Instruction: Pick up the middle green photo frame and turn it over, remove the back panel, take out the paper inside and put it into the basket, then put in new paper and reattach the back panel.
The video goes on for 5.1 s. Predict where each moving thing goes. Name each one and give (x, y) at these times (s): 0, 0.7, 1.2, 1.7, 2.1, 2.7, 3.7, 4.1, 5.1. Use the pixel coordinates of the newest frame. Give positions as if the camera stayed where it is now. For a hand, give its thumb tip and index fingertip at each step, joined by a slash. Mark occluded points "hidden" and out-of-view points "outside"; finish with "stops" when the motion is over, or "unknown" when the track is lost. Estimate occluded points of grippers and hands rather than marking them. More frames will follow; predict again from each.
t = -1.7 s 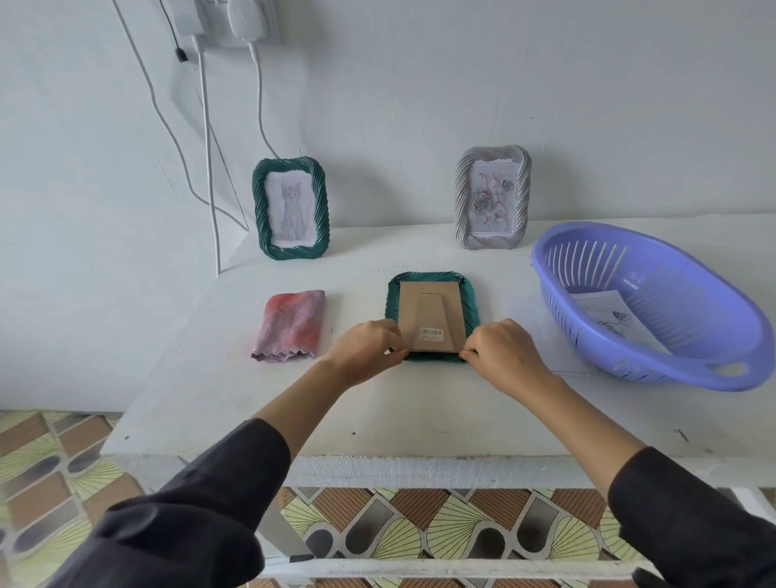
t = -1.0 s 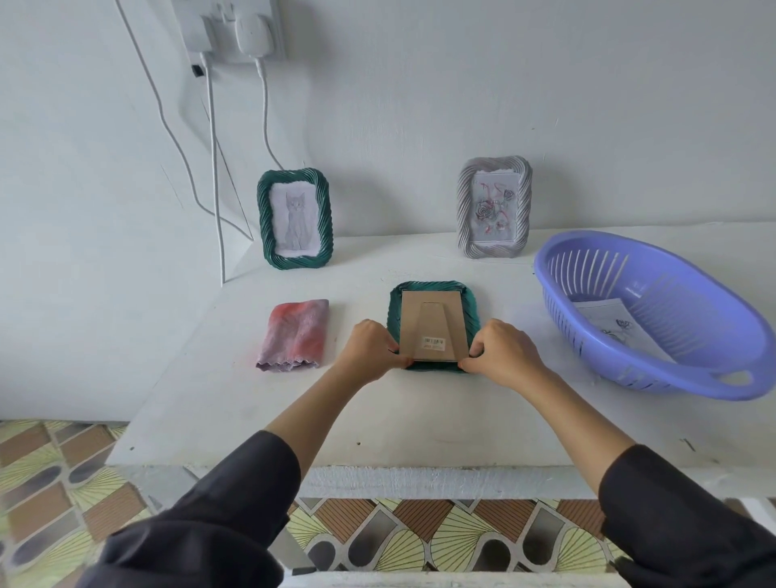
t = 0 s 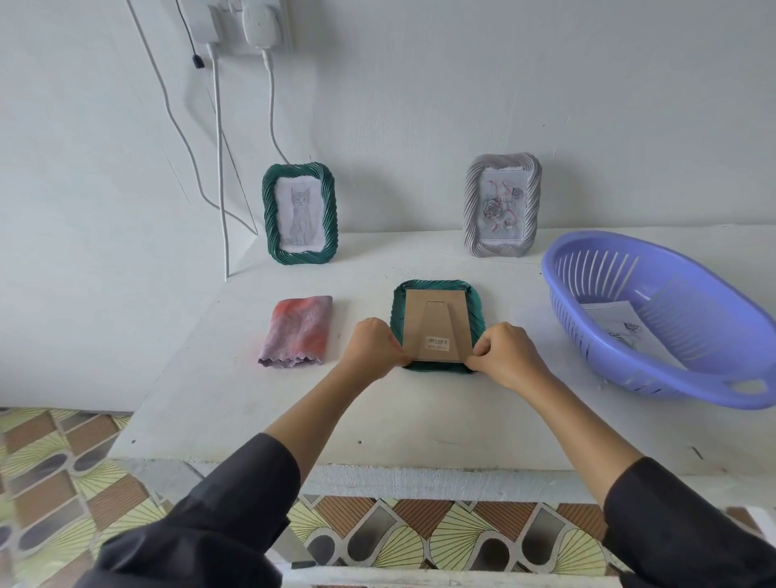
left hand: (405, 360)/(401, 359) (407, 357)/(409, 358) (405, 364)/(408, 362) (403, 363)/(410, 361) (405, 363)/(409, 363) (399, 310)/(405, 319) (405, 314)/(407, 309) (407, 313)/(405, 306) (409, 359)/(409, 354)
right hand: (477, 365)/(491, 370) (456, 371)/(471, 363) (460, 377)/(471, 364) (459, 374)/(473, 367) (460, 375)/(472, 367) (475, 312)/(486, 316) (469, 315)/(467, 312) (466, 312)/(466, 313) (465, 357)/(463, 352)

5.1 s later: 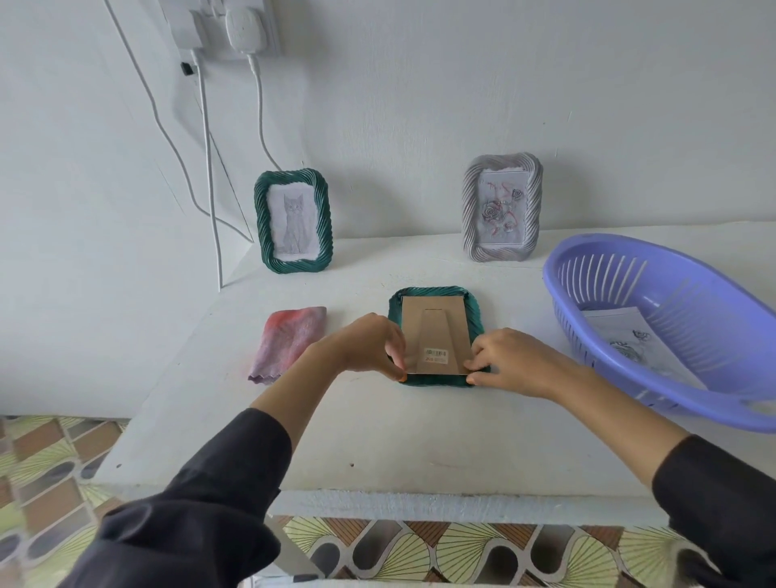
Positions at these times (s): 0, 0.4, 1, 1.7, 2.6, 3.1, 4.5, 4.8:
green photo frame: (435, 336) (435, 336) (435, 336) (435, 336) (435, 336) (436, 336) (405, 342) (409, 348)
left hand: (405, 374)/(405, 368) (404, 375)/(400, 371) (408, 367)/(412, 362) (406, 291)/(408, 284) (405, 293)/(408, 290) (392, 336)/(387, 348) (370, 327)/(373, 326) (374, 339)/(366, 320)
right hand: (463, 371)/(462, 365) (462, 366)/(467, 367) (468, 362)/(472, 370) (459, 299)/(460, 305) (462, 298)/(461, 294) (465, 334)/(474, 344) (437, 331)/(441, 308) (443, 334)/(449, 310)

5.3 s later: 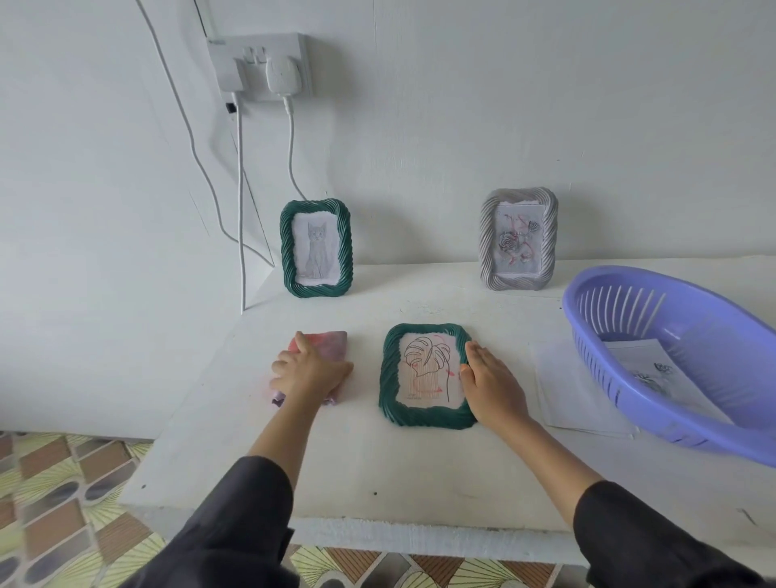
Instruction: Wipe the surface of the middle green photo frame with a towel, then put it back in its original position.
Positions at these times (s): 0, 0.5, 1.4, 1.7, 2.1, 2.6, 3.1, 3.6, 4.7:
green photo frame: (428, 375) (428, 375) (431, 376) (433, 376) (433, 375) (432, 376) (432, 375) (436, 390) (429, 373)
pink and red towel: (313, 361) (375, 332) (438, 394) (434, 348) (454, 361) (456, 366) (454, 389) (422, 306) (284, 362)
left hand: (346, 367)/(296, 335) (386, 307)/(378, 329) (383, 354)/(387, 334) (384, 353)/(388, 334) (384, 353)/(388, 334) (383, 354)/(388, 335) (382, 352)/(388, 335) (457, 307)/(419, 282) (384, 356)/(361, 354)
right hand: (466, 361)/(470, 338) (414, 326)/(438, 314) (459, 396)/(416, 390) (456, 347)/(421, 332) (479, 352)/(439, 343) (481, 358)/(442, 346) (480, 380)/(438, 373) (457, 296)/(408, 310) (457, 370)/(476, 379)

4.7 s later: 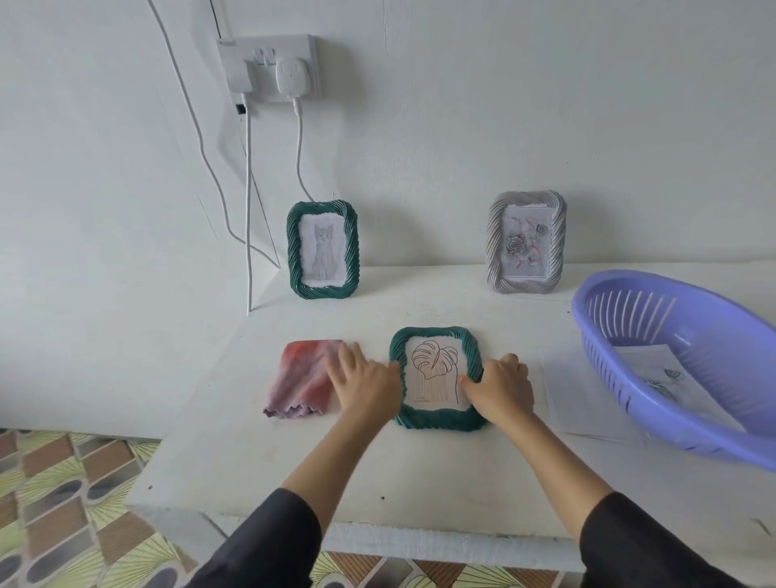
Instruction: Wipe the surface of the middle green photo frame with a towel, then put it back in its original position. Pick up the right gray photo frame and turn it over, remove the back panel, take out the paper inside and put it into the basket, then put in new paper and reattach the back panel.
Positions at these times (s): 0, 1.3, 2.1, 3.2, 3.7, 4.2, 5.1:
green photo frame: (436, 377) (418, 241) stops
gray photo frame: (525, 241) (525, 241) (525, 241) (525, 240) (521, 244) (505, 235) (472, 334)
paper with flower drawing: (525, 241) (525, 241) (525, 241) (524, 242) (520, 247) (503, 238) (471, 335)
left hand: (391, 359)/(367, 356) (393, 262)/(384, 248) (395, 279)/(386, 262) (493, 237)/(483, 195) (487, 263)/(506, 226) (464, 248)/(482, 215) (434, 288)/(438, 291)
right hand: (464, 374)/(483, 383) (435, 253)/(442, 243) (440, 269)/(443, 255) (560, 202)/(560, 168) (556, 251)/(559, 207) (544, 235)/(543, 191) (457, 305)/(447, 259)

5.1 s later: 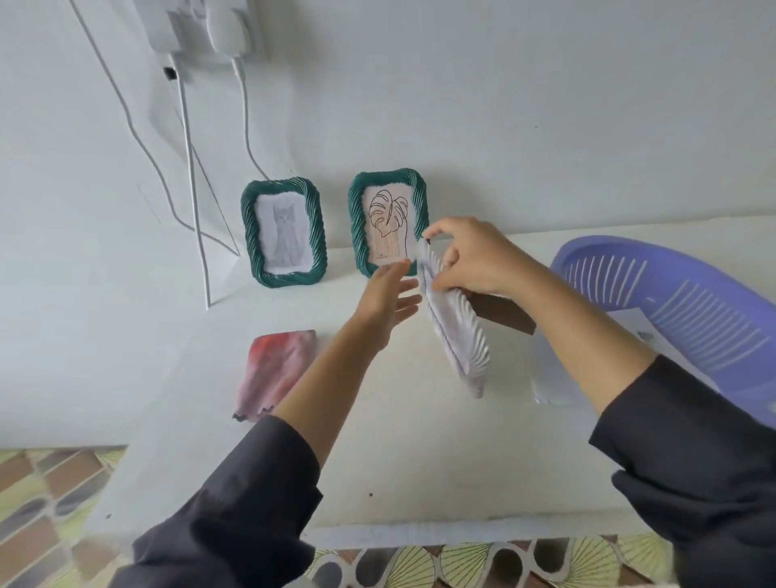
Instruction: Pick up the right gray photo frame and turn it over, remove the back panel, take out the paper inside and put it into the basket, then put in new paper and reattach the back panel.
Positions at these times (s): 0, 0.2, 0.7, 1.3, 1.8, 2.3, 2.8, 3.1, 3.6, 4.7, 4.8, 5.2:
gray photo frame: (452, 315) (436, 344) (439, 365) stops
brown cardboard back panel: (491, 312) (450, 346) (438, 365) (442, 366) (442, 366) (442, 366) (442, 366) (442, 366) (441, 363) (443, 355) (442, 354) (345, 341)
paper with flower drawing: (450, 315) hidden hidden hidden hidden hidden hidden hidden hidden hidden hidden (441, 364)
left hand: (408, 268)/(413, 271) (399, 275)/(403, 273) (388, 332)/(390, 309) (396, 321)/(400, 320) (400, 314)/(400, 314) (397, 332)/(401, 327) (421, 434)/(416, 404) (419, 437)/(421, 418) (406, 353)/(399, 350) (411, 334)/(413, 329) (415, 336)/(411, 323) (320, 323)/(322, 306)
right hand: (435, 285)/(420, 236) (403, 295)/(398, 275) (438, 360)/(434, 336) (466, 318)/(454, 311) (463, 315)/(461, 321) (469, 346)/(465, 339) (482, 425)/(481, 401) (482, 427)/(485, 411) (474, 347)/(468, 331) (465, 348)/(465, 332) (466, 347)/(465, 330) (459, 359)/(456, 339)

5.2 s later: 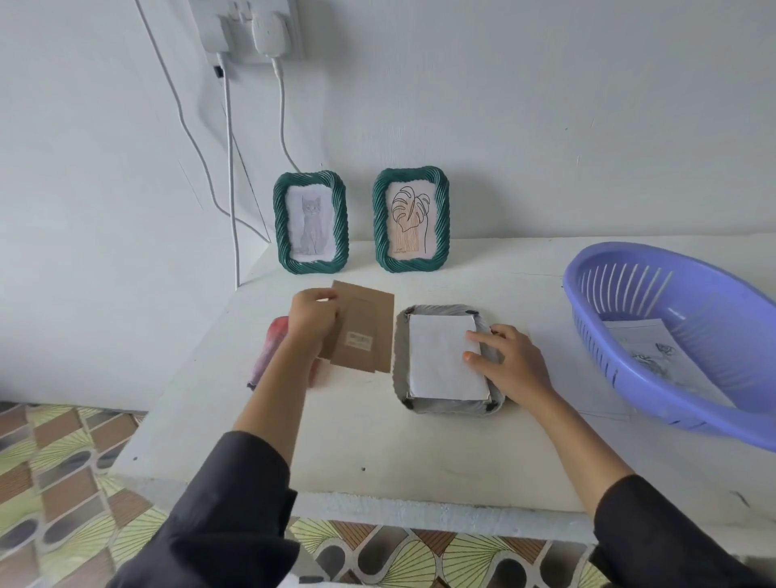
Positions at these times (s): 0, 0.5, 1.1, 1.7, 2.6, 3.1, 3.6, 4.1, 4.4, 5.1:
brown cardboard back panel: (358, 327) (362, 350) (355, 352) stops
paper with flower drawing: (446, 356) (446, 356) (447, 356) (441, 351) (562, 361) (556, 381) (556, 381) (556, 381) (556, 381) hidden
paper with flower drawing: (660, 359) (660, 359) (660, 359) (660, 359) (664, 361) (666, 362) (666, 357) (525, 262) (476, 335) (449, 363)
left hand: (335, 307)/(338, 292) (333, 331)/(342, 329) (423, 342)/(405, 339) (411, 340)/(410, 342) (542, 354)/(543, 353) (579, 293)/(568, 287) (595, 302)/(574, 282) (524, 284)/(533, 293) (451, 317)/(450, 320) (420, 353)/(411, 333)
right hand: (466, 354)/(465, 335) (466, 355)/(466, 333) (465, 355)/(467, 333) (542, 320)/(553, 281) (613, 341)/(605, 298) (671, 370)/(695, 352) (725, 360)/(710, 340) (535, 280)/(541, 292) (491, 321)/(502, 298) (469, 366)/(470, 345)

